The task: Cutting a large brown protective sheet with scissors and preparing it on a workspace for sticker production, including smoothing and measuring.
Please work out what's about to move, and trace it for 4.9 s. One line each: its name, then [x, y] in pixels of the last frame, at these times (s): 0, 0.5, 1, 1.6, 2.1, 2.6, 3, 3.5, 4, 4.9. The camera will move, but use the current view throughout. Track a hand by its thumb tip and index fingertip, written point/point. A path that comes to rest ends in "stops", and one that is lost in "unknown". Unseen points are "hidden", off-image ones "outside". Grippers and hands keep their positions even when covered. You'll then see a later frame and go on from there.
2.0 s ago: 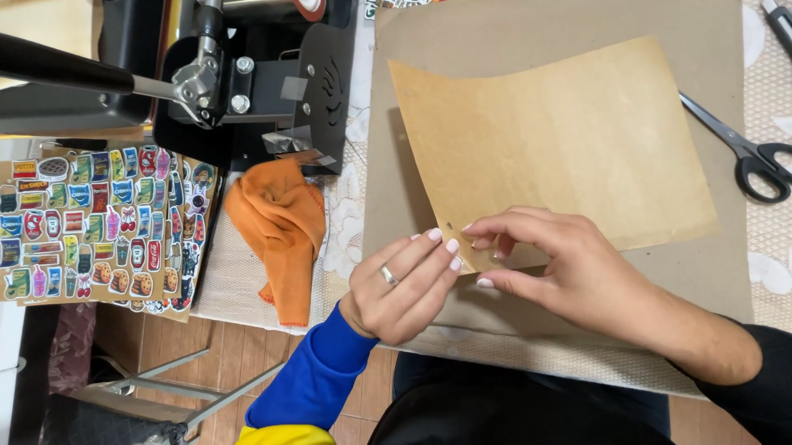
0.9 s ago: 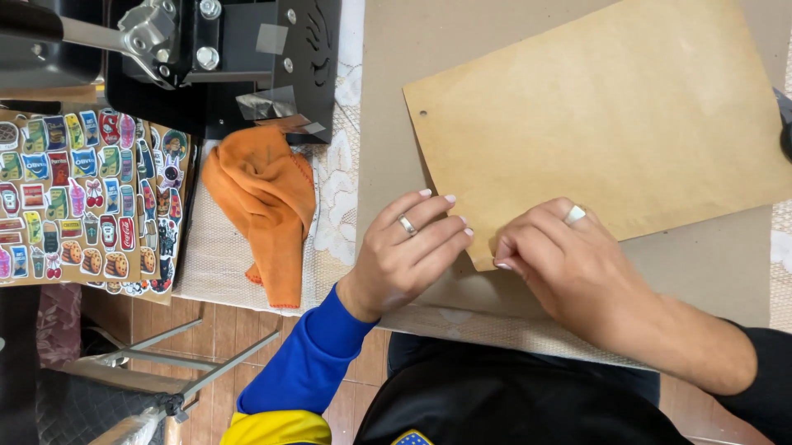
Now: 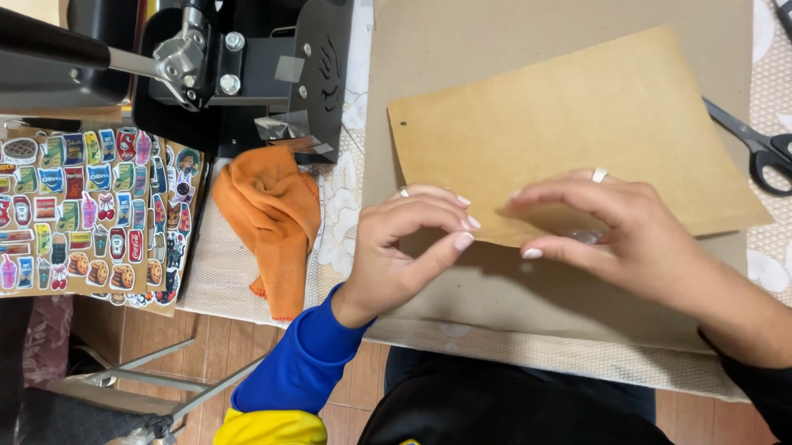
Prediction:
brown protective sheet: [563, 155] [554, 155] [564, 150] [506, 127] [511, 124] [508, 125] [469, 135] [432, 136] [427, 138] [524, 115]
black-handled scissors: [755, 142] [755, 142] [755, 142] [755, 142] [747, 137] [699, 152] [475, 179] [411, 159] [434, 168] [465, 172]
left hand: [470, 232]/[467, 237] [462, 239]/[460, 239] [461, 259]/[453, 227] [432, 246]/[456, 251] [477, 244]/[470, 236] [445, 235]/[438, 240] [443, 236]/[442, 241] [432, 236]/[434, 244] [434, 236]/[434, 243] [422, 251]/[432, 239]
right hand: [526, 259]/[514, 204] [511, 264]/[495, 249] [516, 254]/[504, 249] [670, 167]/[679, 105] [764, 165]/[765, 128] [755, 172]/[688, 150] [539, 135]/[505, 169] [517, 118]/[480, 131] [488, 140]/[501, 153] [446, 214]/[482, 165]

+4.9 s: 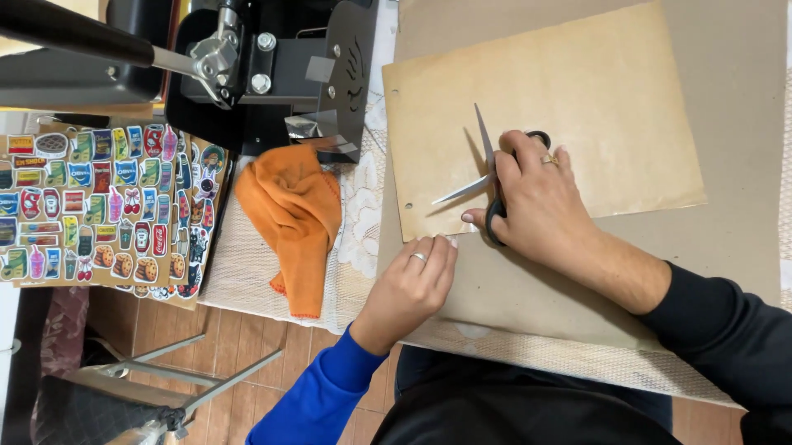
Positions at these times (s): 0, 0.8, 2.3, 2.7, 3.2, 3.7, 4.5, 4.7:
brown protective sheet: [551, 121] [548, 120] [609, 195] [619, 207] [632, 210] [629, 196] [627, 237] [628, 246]
black-handled scissors: [493, 177] [510, 208] hidden hidden hidden hidden outside hidden
clear tape strip: hidden hidden [645, 167] [660, 168] [656, 151] [712, 140] outside outside
left hand: [444, 255]/[454, 242] [449, 257]/[464, 246] [631, 158]/[643, 145] [629, 187]/[640, 174] [616, 201]/[626, 183] [600, 177]/[602, 169] outside outside
right hand: [467, 218]/[504, 170] [476, 230]/[503, 207] [662, 202]/[688, 171] [662, 182]/[695, 164] [660, 111]/[690, 100] [773, 116]/outside [660, 302]/[651, 239] [669, 306]/[664, 243]

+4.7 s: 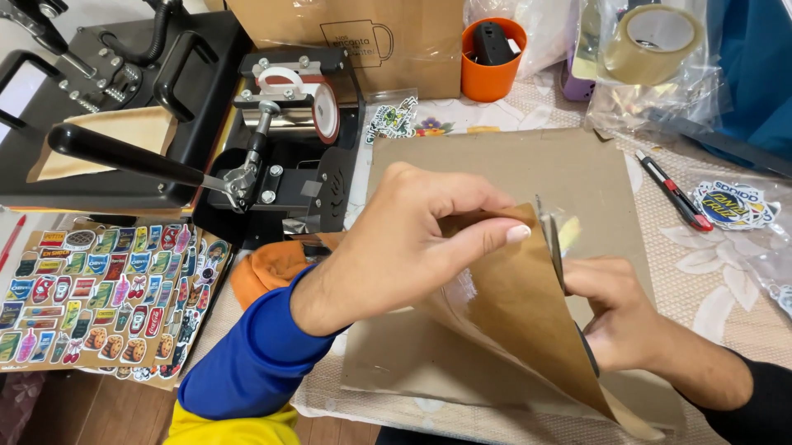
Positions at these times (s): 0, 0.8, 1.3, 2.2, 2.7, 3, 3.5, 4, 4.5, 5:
brown protective sheet: [520, 309] [522, 315] [526, 317] [521, 310] [492, 265] [507, 241] [524, 229] stops
black-handled scissors: [561, 278] [569, 312] [566, 317] [590, 284] [600, 298] [605, 305] [542, 321] [539, 319] [542, 265] [536, 247]
clear tape strip: [563, 229] [555, 228] [548, 221] [578, 178] [586, 218] [589, 234] [545, 263] [503, 290] [545, 245] [551, 212]
left hand: [520, 229]/[521, 221] [524, 245]/[532, 232] [521, 250]/[532, 240] [512, 255]/[522, 241] [476, 397]/[477, 381] [428, 358]/[436, 356] [438, 389]/[461, 318] [497, 277]/[499, 278] [534, 235]/[533, 171] [533, 216]/[518, 196]
right hand: [537, 345]/[535, 303] [542, 346]/[558, 325] [545, 350]/[577, 337] [551, 294]/[576, 308] [701, 277]/[698, 258] [585, 325]/[600, 324] [549, 339]/[566, 345] [580, 335]/[563, 326] [562, 275]/[554, 245] [571, 222]/[574, 216]

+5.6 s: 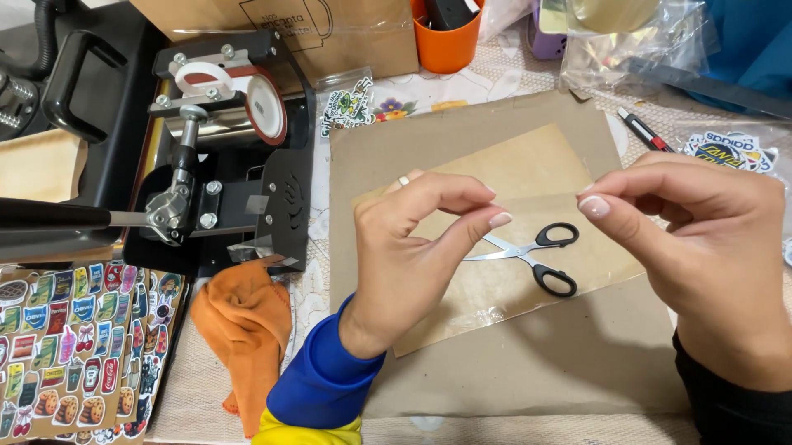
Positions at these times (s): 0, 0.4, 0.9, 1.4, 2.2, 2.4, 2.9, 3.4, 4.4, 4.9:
black-handled scissors: [520, 251] [520, 251] [520, 251] [520, 251] [511, 254] [513, 257] [607, 148] [580, 173] [537, 217] [520, 250]
clear tape strip: [538, 200] [525, 179] [523, 196] [529, 205] [487, 174] [485, 175] [479, 177] [374, 178] [278, 180] [269, 174]
left hand: [506, 209]/[491, 205] [488, 196]/[462, 150] [527, 233]/[521, 164] [512, 216]/[501, 217] [463, 194]/[457, 194] [463, 195]/[457, 193] [464, 193]/[480, 186] [330, 294]/[331, 289] [269, 164]/[254, 147] [270, 161]/[230, 125]
right hand: [584, 196]/[593, 202] [569, 201]/[557, 180] [570, 207]/[550, 207] [567, 214]/[551, 206] [552, 252]/[533, 251] [555, 256]/[533, 259] [571, 191]/[570, 173] [541, 207]/[551, 194] [510, 269]/[507, 243] [516, 293]/[500, 239]

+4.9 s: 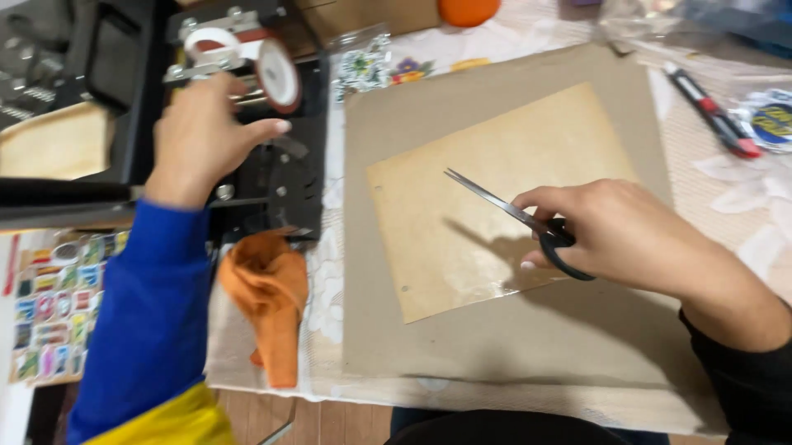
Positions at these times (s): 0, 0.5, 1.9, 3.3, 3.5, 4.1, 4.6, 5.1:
brown protective sheet: [507, 198] [507, 198] [507, 198] [507, 198] [473, 209] [502, 196] [519, 215] [498, 225]
black-handled scissors: [532, 222] [705, 194] [696, 204] stops
left hand: [283, 128]/[243, 92] [497, 367]/[509, 288] [466, 365]/[485, 283] [373, 318]/[393, 299] [384, 321]/[405, 310] [366, 207]/[373, 203] [363, 124]/[355, 125] [502, 262]/[508, 209]
right hand: [529, 265]/[517, 208] [738, 230]/[742, 205] [647, 269]/[697, 225] [592, 261]/[624, 220] [596, 261]/[623, 210] unknown

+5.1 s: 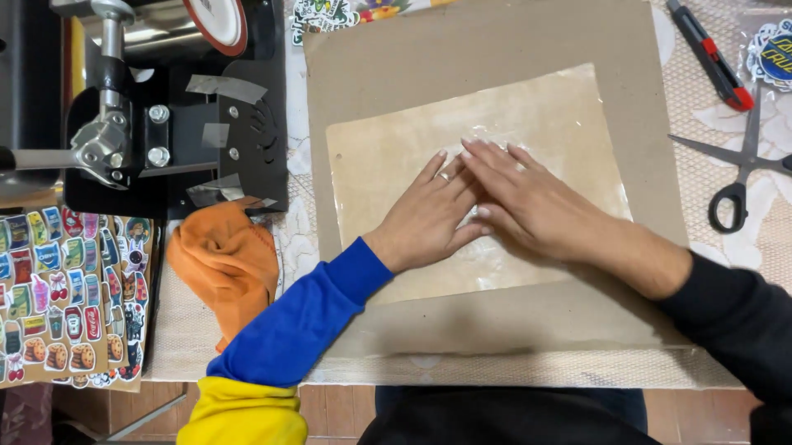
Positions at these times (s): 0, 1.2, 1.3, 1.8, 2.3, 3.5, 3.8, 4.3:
metal ruler: hidden hidden hidden hidden hidden [577, 156] [518, 184] [505, 185]
left hand: [494, 228]/[500, 169] [412, 234]/[358, 178] [423, 243]/[415, 197] [454, 249]/[428, 182] [460, 255]/[404, 158] [462, 275]/[459, 216] [459, 278]/[459, 221] [460, 280]/[459, 222]
right hand: [478, 211]/[463, 155] [523, 109]/[570, 40] [529, 123]/[540, 63] [782, 144]/[787, 129] outside [596, 188]/[555, 174] [523, 216]/[497, 176] [509, 215]/[485, 183]

